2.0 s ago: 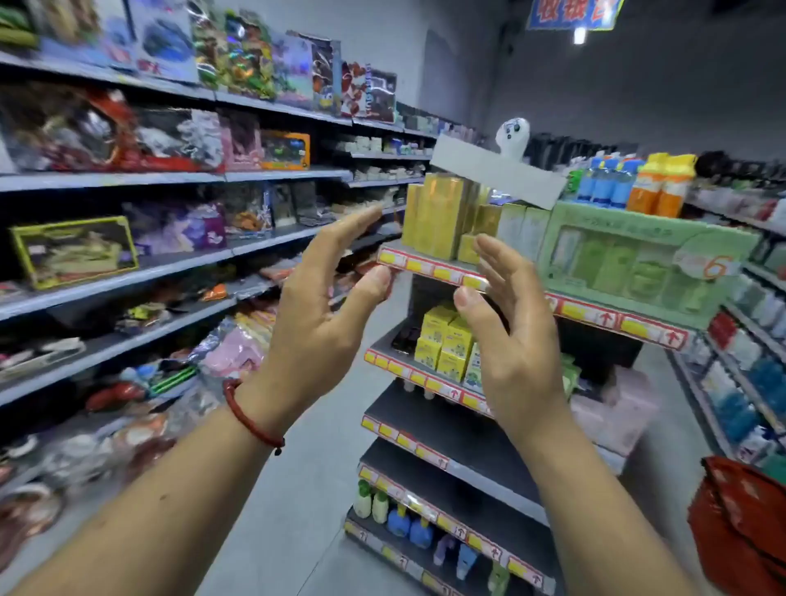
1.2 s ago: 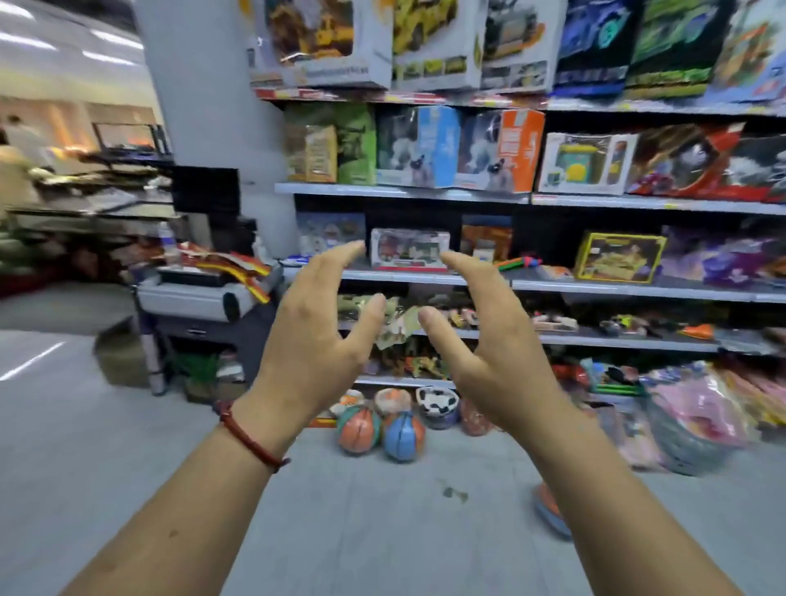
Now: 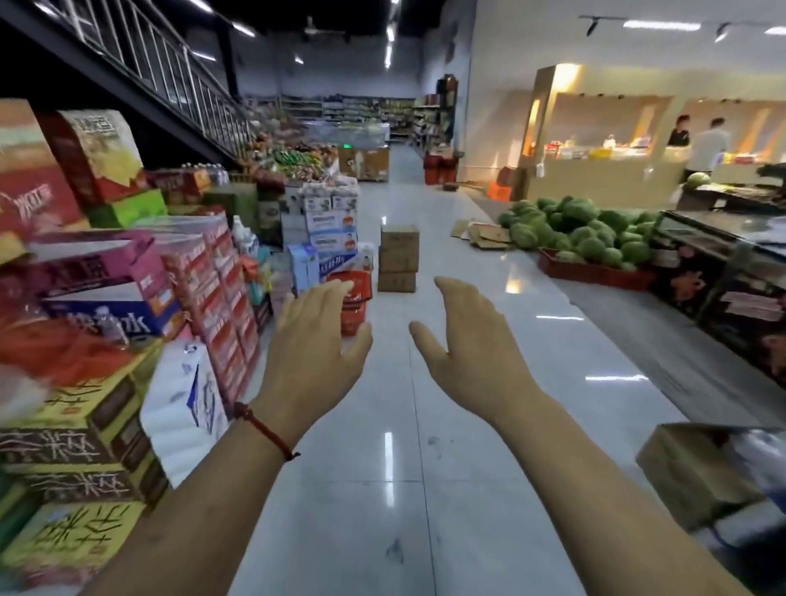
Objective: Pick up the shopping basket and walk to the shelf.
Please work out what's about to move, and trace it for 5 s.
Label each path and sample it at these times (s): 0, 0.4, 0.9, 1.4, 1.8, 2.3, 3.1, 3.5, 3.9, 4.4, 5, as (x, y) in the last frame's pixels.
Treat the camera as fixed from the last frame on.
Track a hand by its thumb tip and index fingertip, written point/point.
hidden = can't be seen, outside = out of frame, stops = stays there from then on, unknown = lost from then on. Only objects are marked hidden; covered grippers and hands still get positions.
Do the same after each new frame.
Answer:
red shopping basket: (351, 300) (351, 300) (351, 300) (351, 300) (351, 300) (351, 300) (347, 298) (345, 303) (355, 290) (356, 276) (334, 277)
left hand: (367, 322)/(351, 288) (353, 242)/(342, 226) (369, 205)/(358, 201) (355, 204)/(347, 202) (355, 210)/(347, 209) (346, 235)/(344, 234) (344, 287)/(345, 295) (346, 296)/(346, 303) (366, 283)/(367, 288) (394, 257)/(391, 260) (388, 246)/(395, 252)
right hand: (415, 322)/(438, 279) (374, 238)/(387, 217) (382, 201)/(388, 191) (366, 195)/(369, 189) (365, 203)/(365, 200) (354, 221)/(351, 221) (351, 269)/(346, 271) (350, 274)/(346, 277) (346, 258)/(343, 265) (331, 242)/(325, 247) (292, 228)/(283, 226)

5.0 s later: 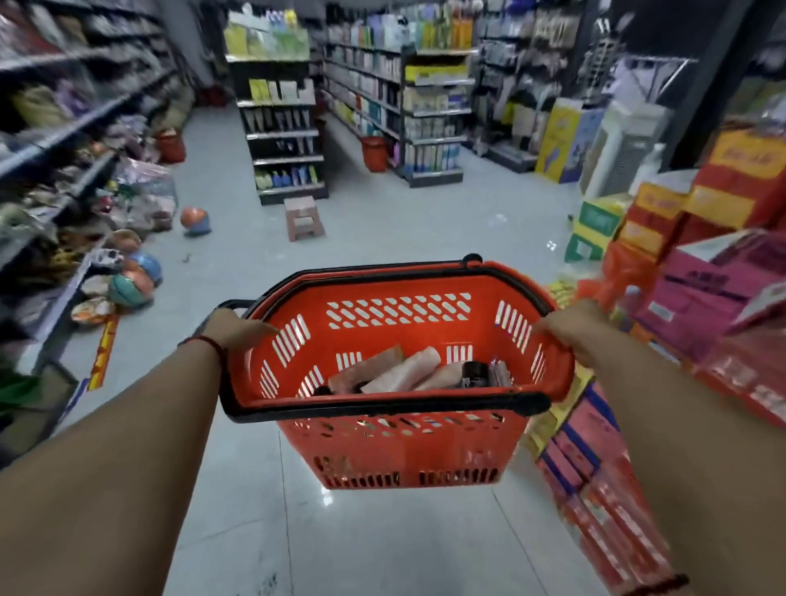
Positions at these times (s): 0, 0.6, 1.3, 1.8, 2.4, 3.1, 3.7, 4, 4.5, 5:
red shopping basket: (400, 369) (321, 242) (283, 170) (276, 143) (278, 128) (279, 135) (286, 166) (287, 177) stops
left hand: (278, 333)/(264, 324) (234, 234)/(240, 228) (227, 165)/(222, 166) (234, 138)/(231, 141) (245, 128)/(246, 130) (253, 135)/(251, 139) (265, 167)/(263, 170) (266, 180)/(265, 182) (269, 183)/(264, 185) (280, 184)/(277, 182)
right hand: (528, 333)/(546, 323) (390, 210)/(395, 209) (328, 145)/(332, 146) (313, 128)/(315, 129) (306, 115)/(308, 117) (303, 126)/(306, 128) (307, 157)/(311, 160) (308, 169)/(311, 172) (310, 176)/(316, 176) (300, 181)/(302, 179)

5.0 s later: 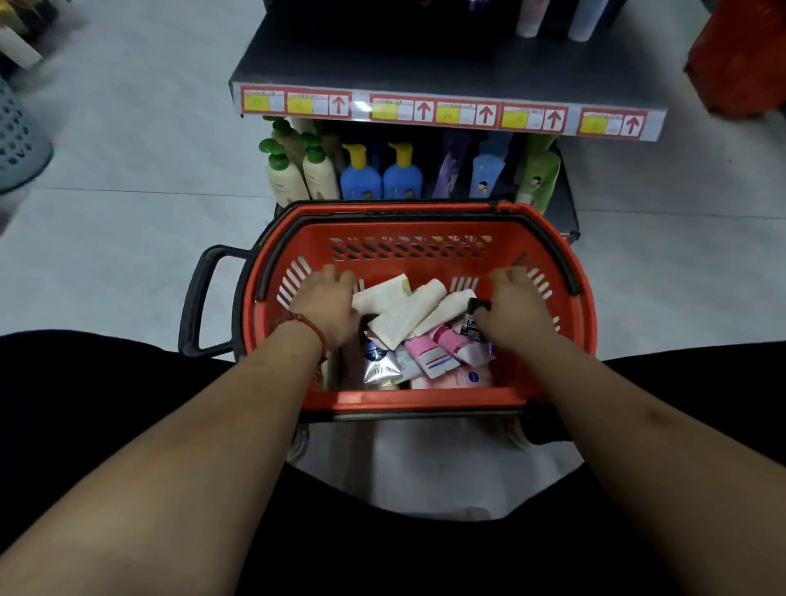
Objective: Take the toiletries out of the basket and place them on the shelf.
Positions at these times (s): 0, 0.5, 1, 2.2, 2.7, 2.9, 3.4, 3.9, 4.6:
cream tube with orange tab: (408, 313) (418, 303) (412, 302) (327, 121) (314, 80) (309, 70) (300, 74) (321, 80) outside
cream tube with orange tab: (443, 312) (443, 309) (430, 319) (485, 127) (486, 110) (482, 93) (483, 68) (499, 145) outside
left hand: (355, 313)/(344, 279) (412, 325)/(397, 300) (413, 323)/(397, 307) (300, 69)/(312, 90) (281, 85)/(283, 101) (283, 80)/(300, 95) (315, 87)/(328, 111) (337, 104)/(347, 114) outside
right hand: (482, 313)/(494, 284) (442, 333)/(445, 306) (453, 337)/(439, 304) (480, 92)/(461, 126) (514, 104)/(507, 103) (516, 107)/(501, 102) (526, 80)/(516, 65) (495, 109)/(479, 111) outside

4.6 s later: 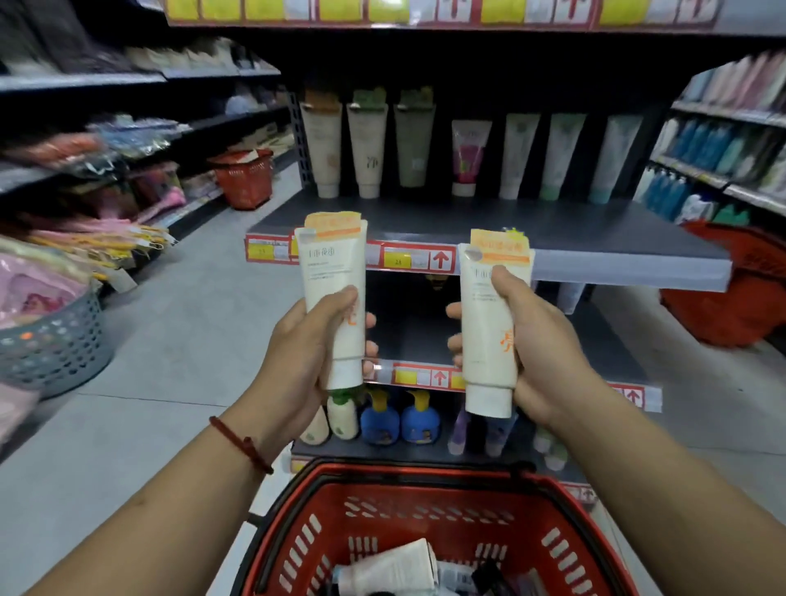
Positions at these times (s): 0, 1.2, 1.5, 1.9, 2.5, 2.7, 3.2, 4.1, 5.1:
cream tube with orange tab: (334, 299) (256, 144) (255, 146) (273, 151) (307, 152) (307, 153) (302, 160) stops
cream tube with orange tab: (493, 322) (322, 145) (319, 152) (321, 152) stops
left hand: (354, 293)/(359, 290) (282, 149)/(277, 145) (282, 150)/(276, 148) (297, 161)/(288, 149) (328, 171)/(304, 155) (333, 175)/(303, 163) (311, 196)/(286, 164) (429, 575)/(415, 508) (398, 595)/(390, 549)
right hand: (493, 270)/(463, 288) (312, 111)/(310, 132) (309, 126)/(303, 138) (317, 114)/(313, 139) (371, 143)/(359, 167) (365, 150)/(356, 173) (357, 193)/(369, 165) (446, 586)/(450, 505) outside

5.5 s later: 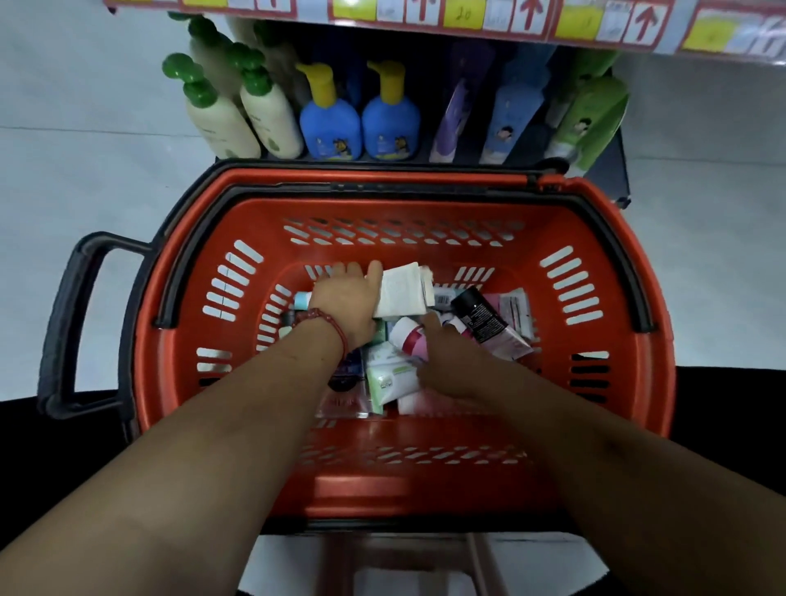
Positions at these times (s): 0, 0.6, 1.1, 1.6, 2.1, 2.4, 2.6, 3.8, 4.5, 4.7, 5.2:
white tube with green tab: (383, 292) (197, 106) hidden hidden hidden hidden hidden hidden hidden hidden hidden
pink and white Softto tube: (415, 340) (532, 256) hidden hidden hidden hidden hidden hidden hidden hidden hidden
left hand: (367, 320)/(366, 275) (249, 53)/(313, 104) unknown
right hand: (417, 366)/(422, 314) (497, 160)/(456, 199) unknown

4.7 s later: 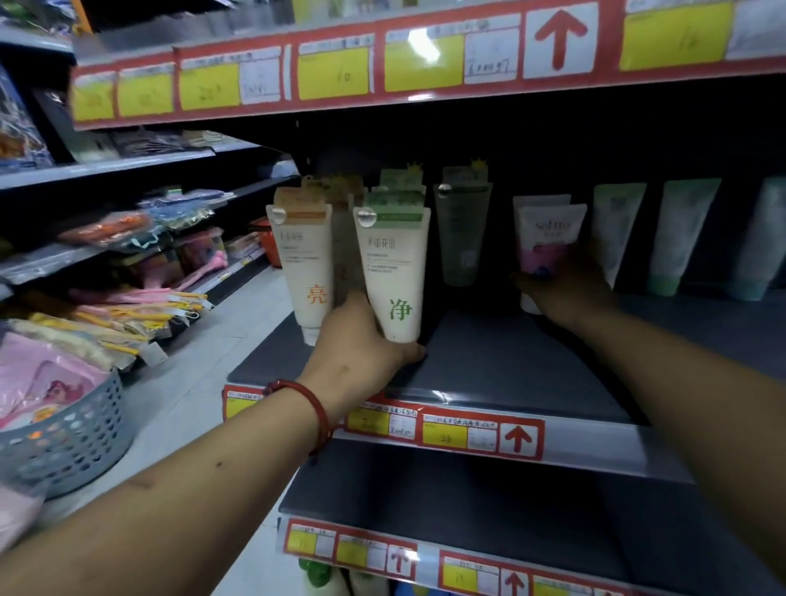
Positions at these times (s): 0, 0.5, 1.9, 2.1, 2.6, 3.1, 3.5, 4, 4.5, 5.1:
white tube with green tab: (395, 268) (411, 245) (410, 429) stops
pink and white Softto tube: (547, 256) (547, 255) (636, 412) stops
left hand: (425, 350)/(389, 307) (431, 312)/(396, 285) outside outside outside outside outside outside outside outside
right hand: (502, 276)/(537, 258) (517, 297)/(536, 266) outside outside outside outside outside outside outside outside

